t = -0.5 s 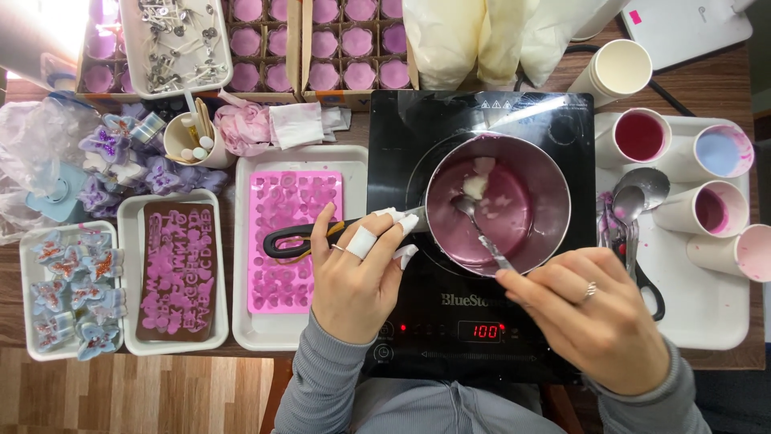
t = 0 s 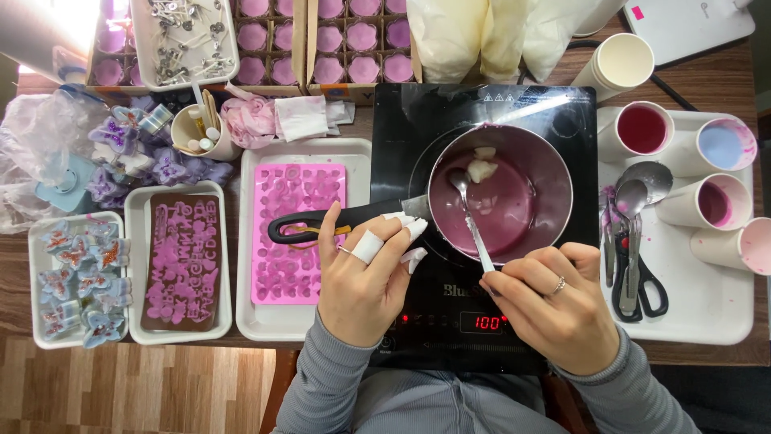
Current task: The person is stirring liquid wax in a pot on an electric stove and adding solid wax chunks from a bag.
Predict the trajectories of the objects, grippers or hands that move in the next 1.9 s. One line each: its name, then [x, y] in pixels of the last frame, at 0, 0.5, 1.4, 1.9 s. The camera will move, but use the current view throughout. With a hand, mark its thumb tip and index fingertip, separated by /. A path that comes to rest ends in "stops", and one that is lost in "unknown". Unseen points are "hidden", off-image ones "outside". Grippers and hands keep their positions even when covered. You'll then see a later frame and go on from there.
left hand: [410, 253]/[408, 233] [420, 264]/[420, 241] [553, 323]/[574, 296] [704, 382]/[756, 344]
right hand: [485, 291]/[491, 277] [485, 291]/[495, 277] [545, 315]/[556, 290] [677, 332]/[709, 302]

